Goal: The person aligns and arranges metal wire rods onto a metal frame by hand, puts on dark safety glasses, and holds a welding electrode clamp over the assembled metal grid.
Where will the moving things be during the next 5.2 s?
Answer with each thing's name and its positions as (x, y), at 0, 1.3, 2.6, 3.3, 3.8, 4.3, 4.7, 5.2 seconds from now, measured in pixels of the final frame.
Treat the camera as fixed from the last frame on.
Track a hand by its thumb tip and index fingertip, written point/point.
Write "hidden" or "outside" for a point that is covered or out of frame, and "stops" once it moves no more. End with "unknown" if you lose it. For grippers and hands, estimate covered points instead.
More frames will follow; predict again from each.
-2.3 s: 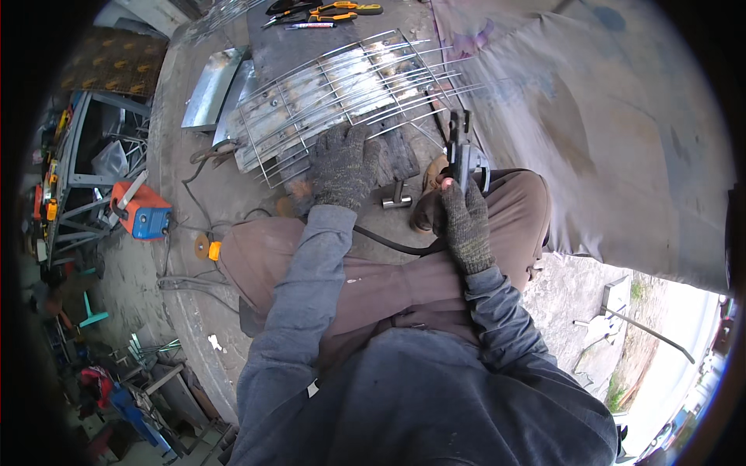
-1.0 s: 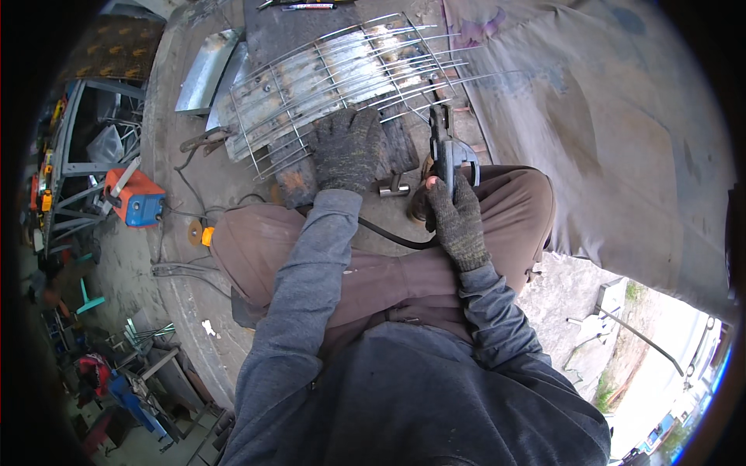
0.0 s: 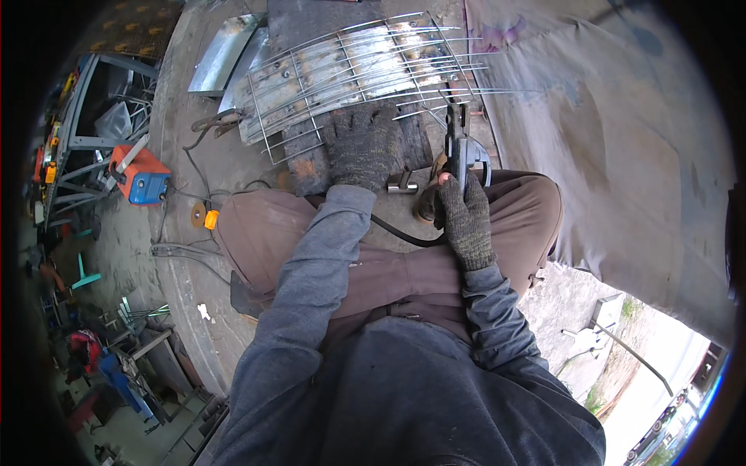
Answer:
black welding electrode holder: (458, 144) (462, 143) (459, 141) (458, 142) (470, 114) (457, 114) (467, 113) (448, 123)
left hand: (389, 129)/(389, 110) (393, 132)/(389, 106) (397, 132)/(389, 104) (394, 138)/(388, 106) (391, 136)/(387, 111) (391, 136)/(387, 109) (394, 131)/(388, 107) (405, 148)/(399, 121)
right hand: (443, 177)/(440, 180) (446, 175)/(443, 179) (444, 171)/(443, 182) (442, 174)/(438, 180) (461, 140)/(455, 154) (451, 139)/(453, 149) (451, 141)/(453, 151) (429, 168)/(440, 144)

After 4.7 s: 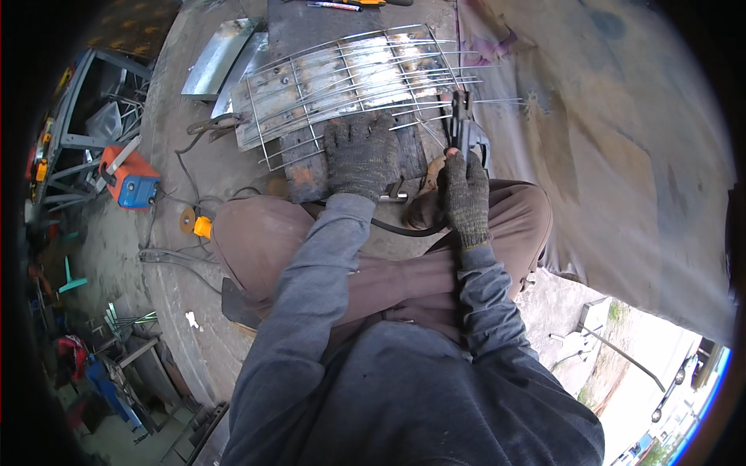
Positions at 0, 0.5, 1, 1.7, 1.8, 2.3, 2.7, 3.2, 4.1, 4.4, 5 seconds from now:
black welding electrode holder: (462, 126) (444, 136) (197, 170) (201, 309) (211, 310) hidden hidden hidden hidden hidden hidden
dark safety glasses: hidden outside outside outside outside outside outside outside (357, 192) (346, 182) (353, 174)
left hand: (390, 142)/(385, 118) (402, 159)/(397, 132) (238, 177)/(237, 160) (218, 309)/(225, 311) (228, 307)/(235, 315) (229, 329)/(239, 327) (232, 317)/(246, 308) (205, 325)/(204, 326) (310, 197)/(300, 177) (332, 189)/(321, 173) (330, 185)/(326, 174)
right hand: (446, 153)/(447, 163) (425, 179)/(436, 156) (263, 211)/(241, 173) (401, 201)/(396, 194) (398, 199)/(393, 193) (380, 165)/(377, 158) outside outside (394, 190)/(397, 176) (362, 181)/(365, 171) (383, 175)/(391, 160)

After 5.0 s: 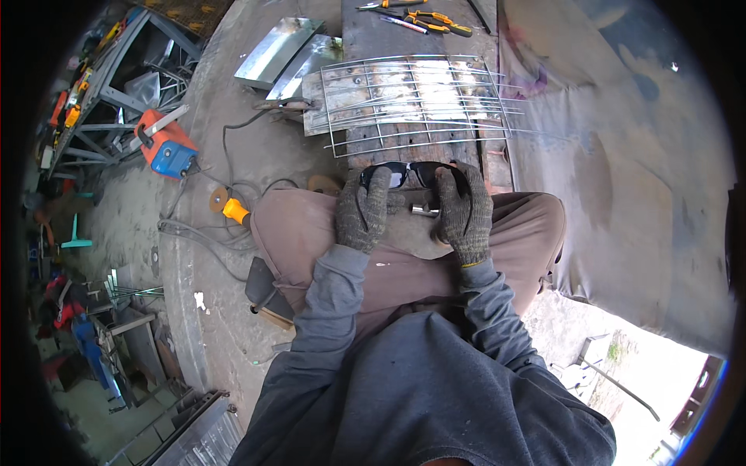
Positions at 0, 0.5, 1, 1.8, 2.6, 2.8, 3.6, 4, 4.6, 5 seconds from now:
black welding electrode holder: hidden hidden hidden hidden hidden hidden (285, 55) (536, 112) (509, 161) (515, 157)
dark safety glasses: (409, 174) (411, 181) (434, 323) hidden hidden hidden hidden hidden hidden hidden
left hand: (387, 180)/(382, 171) (378, 189)/(370, 170) (312, 248)/(313, 226) (309, 193)/(319, 178) (254, 296)/(282, 290) (252, 297)/(274, 295) (289, 146)/(263, 114) (490, 187)/(489, 128) (448, 148)/(443, 130) (445, 146)/(442, 135)
right hand: (439, 177)/(445, 165) (441, 180)/(453, 164) (486, 324)/(500, 303) (565, 368)/(554, 322) (442, 245)/(436, 230) (425, 253)/(422, 238) (369, 199)/(381, 139) (502, 155)/(494, 137) (503, 194)/(513, 181) (504, 194)/(512, 182)

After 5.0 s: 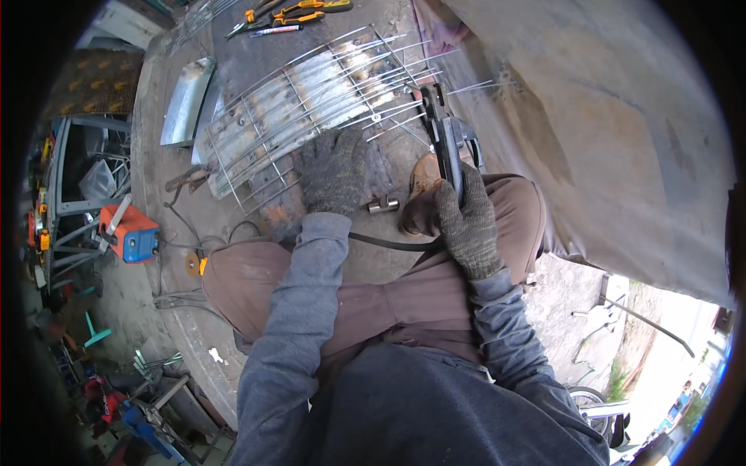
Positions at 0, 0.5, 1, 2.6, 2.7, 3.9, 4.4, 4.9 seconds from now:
black welding electrode holder: (444, 134) (440, 134) (425, 136) (431, 132) (430, 131) (451, 124) (445, 117) (445, 122)
left hand: (361, 148)/(355, 136) (362, 149)/(356, 137) (363, 150)/(357, 136) (365, 152)/(361, 133) (367, 152)/(362, 134) (386, 145)/(374, 123) stops
right hand: (441, 186)/(451, 164) (438, 183)/(449, 163) (434, 173)/(445, 156) (440, 170)/(450, 153) (437, 171)/(447, 153) (458, 163)/(462, 155) (452, 157)/(458, 146) (449, 160)/(455, 151)

